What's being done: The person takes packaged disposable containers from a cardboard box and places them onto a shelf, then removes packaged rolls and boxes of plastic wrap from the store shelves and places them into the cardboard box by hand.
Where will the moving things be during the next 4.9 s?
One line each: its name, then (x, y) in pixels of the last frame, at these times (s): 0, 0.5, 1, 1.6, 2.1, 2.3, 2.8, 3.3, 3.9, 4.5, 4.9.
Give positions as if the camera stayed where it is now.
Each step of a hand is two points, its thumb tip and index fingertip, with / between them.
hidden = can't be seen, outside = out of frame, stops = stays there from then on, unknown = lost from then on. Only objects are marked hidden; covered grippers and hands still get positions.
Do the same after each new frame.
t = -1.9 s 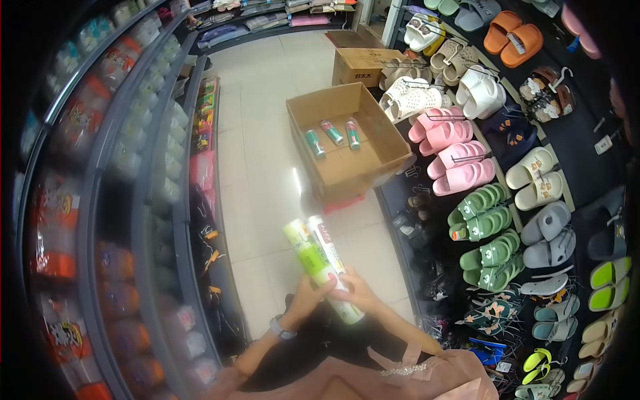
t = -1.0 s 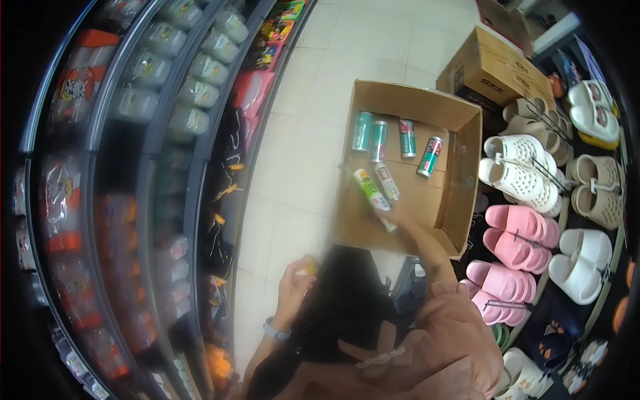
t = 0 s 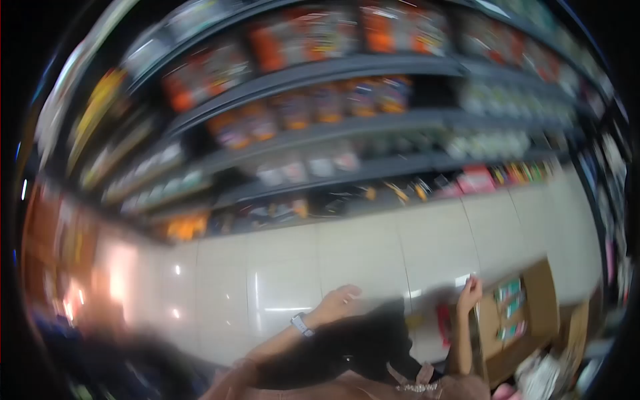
left hand: (358, 301)/(358, 291) (242, 285)/(245, 279) (179, 247)/(182, 245) (140, 238)/(143, 238) (135, 222)/(138, 221) (135, 212)/(138, 211) (128, 193)/(130, 191) (99, 174)/(96, 170) (103, 172)/(99, 167) (101, 175)/(98, 170) (94, 175)/(100, 164)
right hand: (471, 280)/(469, 279) (309, 282)/(311, 279) (273, 233)/(279, 233) (112, 205)/(110, 204) (127, 125)/(123, 120) (133, 120)/(131, 114) (119, 127)/(115, 120) (99, 163)/(102, 154) (98, 162)/(104, 155) (99, 164)/(105, 154) (91, 166)/(98, 159)

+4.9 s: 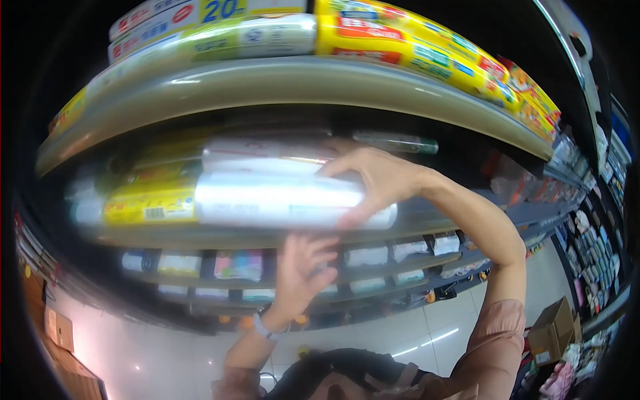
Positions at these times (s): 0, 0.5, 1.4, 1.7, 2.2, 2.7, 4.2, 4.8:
thick white plastic bag roll: (295, 202) (456, 319) (531, 331) (547, 325) (561, 331) (566, 328) (575, 316) (545, 339)
white roll with red print: (285, 160) (455, 286) (531, 331) (546, 330) (557, 337) (562, 333) (546, 334) (546, 334)
left hand: (337, 270)/(311, 219) (475, 338)/(474, 314) (531, 341)/(528, 337) (548, 329)/(541, 333) (562, 333)/(556, 337) (566, 329)/(561, 333) (574, 319)/(570, 321) (570, 324)/(567, 326)
right hand: (346, 229)/(325, 197) (476, 347)/(475, 314) (524, 349)/(529, 339) (542, 337)/(544, 334) (560, 343)/(558, 340) (565, 338)/(564, 335) (572, 320)/(567, 320) (543, 345)/(542, 342)

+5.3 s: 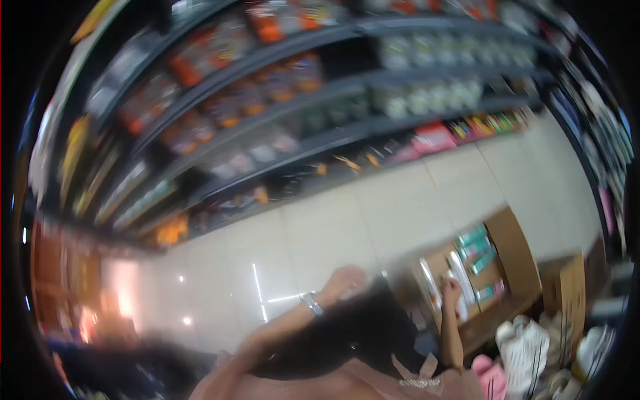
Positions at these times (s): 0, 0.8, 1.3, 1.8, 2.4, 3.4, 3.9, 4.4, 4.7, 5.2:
white roll with pink label: hidden (92, 173) (92, 173) (92, 173) (90, 173) (90, 206) (94, 212) (95, 211) (99, 210) (118, 238)
white roll with orange picture: hidden hidden hidden (90, 167) (90, 167) (90, 167) (91, 169) (81, 189) (87, 197) (122, 238)
left hand: (359, 275)/(363, 273) (214, 292)/(218, 290) (154, 260)/(157, 258) (128, 248)/(129, 246) (106, 223)/(107, 221) (86, 204)/(88, 198) (86, 212)/(88, 205) (88, 213)/(91, 204) (93, 218)/(95, 206) (111, 242)/(115, 241)
right hand: (446, 280)/(444, 281) (204, 290)/(206, 291) (174, 244)/(176, 243) (108, 229)/(107, 228) (89, 182)/(86, 179) (82, 200)/(80, 196) (94, 168)/(90, 164) (83, 187)/(78, 183) (88, 205)/(85, 195) (117, 249)/(125, 244)

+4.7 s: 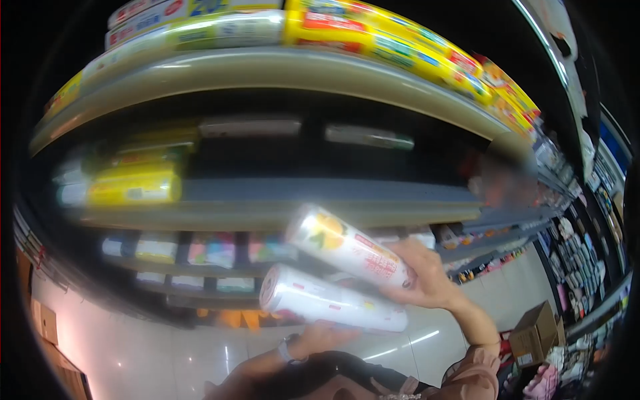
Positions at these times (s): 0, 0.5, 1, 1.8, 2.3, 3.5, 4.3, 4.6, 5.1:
white roll with pink label: (333, 303) (465, 358) (500, 348) (533, 339) (538, 333) (544, 320) (540, 329) (538, 332) hidden
white roll with orange picture: (352, 250) (475, 352) (502, 355) (532, 349) (540, 338) (534, 332) (533, 333) (533, 333) hidden
left hand: (362, 335)/(349, 288) (475, 367)/(474, 362) (510, 350)/(506, 351) (542, 336)/(536, 341) (548, 329)/(543, 333) (554, 314)/(552, 317) (550, 324)/(549, 325) (550, 321)/(548, 322) (536, 330)/(534, 329)
right hand: (386, 290)/(390, 245) (480, 371)/(473, 360) (506, 362)/(501, 357) (537, 348)/(532, 349) (548, 337)/(541, 339) (542, 325)/(538, 329) (542, 329)/(540, 331) (536, 335)/(536, 336) (535, 313)/(535, 313)

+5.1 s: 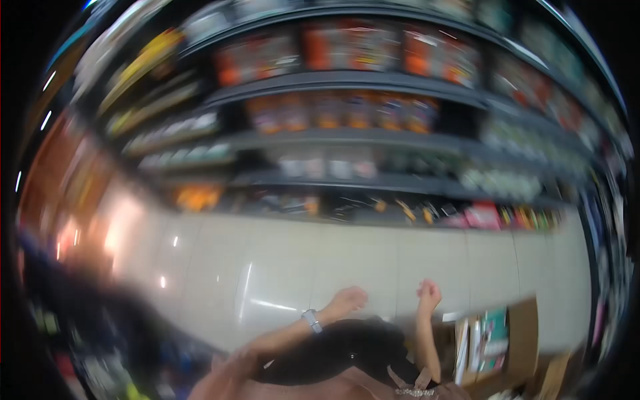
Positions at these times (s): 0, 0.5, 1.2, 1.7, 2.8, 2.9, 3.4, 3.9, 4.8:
yellow plastic wrap roll: hidden (122, 120) (122, 120) (122, 120) (122, 120) (122, 120) (121, 121) (122, 121) (125, 137)
left hand: (364, 299)/(366, 298) (247, 278)/(249, 277) (177, 223)/(180, 223) (144, 198)/(146, 199) (146, 149)/(147, 149) (145, 149)/(146, 148) (128, 136)/(130, 135) (123, 132)/(123, 131) (128, 140)/(131, 135)
right hand: (427, 282)/(424, 281) (249, 271)/(247, 273) (169, 207)/(171, 209) (123, 154)/(124, 153) (156, 92)/(156, 87) (157, 93)/(157, 87) (122, 119)/(126, 112) (119, 123)/(123, 117) (122, 140)/(124, 130)

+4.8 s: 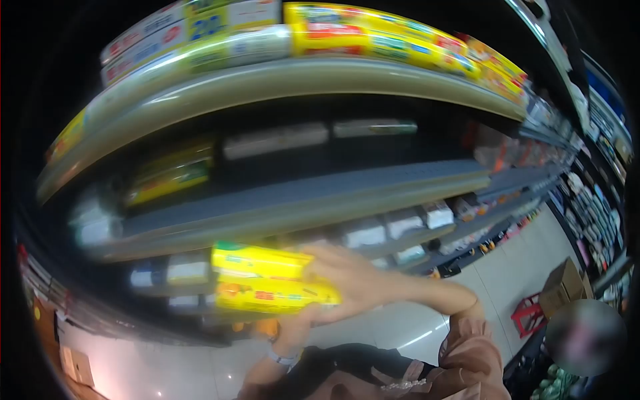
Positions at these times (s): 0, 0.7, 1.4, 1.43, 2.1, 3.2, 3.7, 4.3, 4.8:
yellow plastic wrap roll: (278, 296) (498, 321) (541, 289) (542, 289) (567, 289) (576, 269) (579, 272) (574, 291) (570, 293)
yellow plastic wrap roll: (270, 262) (506, 312) (544, 292) (545, 292) (566, 295) (572, 294) (568, 301) (563, 305) (563, 305)
left hand: (314, 304)/(306, 281) (503, 327)/(500, 320) (546, 294)/(543, 296) (547, 294)/(543, 296) (571, 291)/(567, 294) (578, 267)/(575, 272) (580, 272)/(578, 275) (578, 288)/(575, 287) (571, 280)/(569, 281)
right hand: (320, 316)/(311, 279) (507, 333)/(512, 316) (545, 293)/(544, 296) (546, 293)/(544, 297) (571, 294)/(567, 297) (577, 287)/(574, 291) (570, 298)/(570, 302) (575, 288)/(571, 290) (566, 301)/(564, 303)

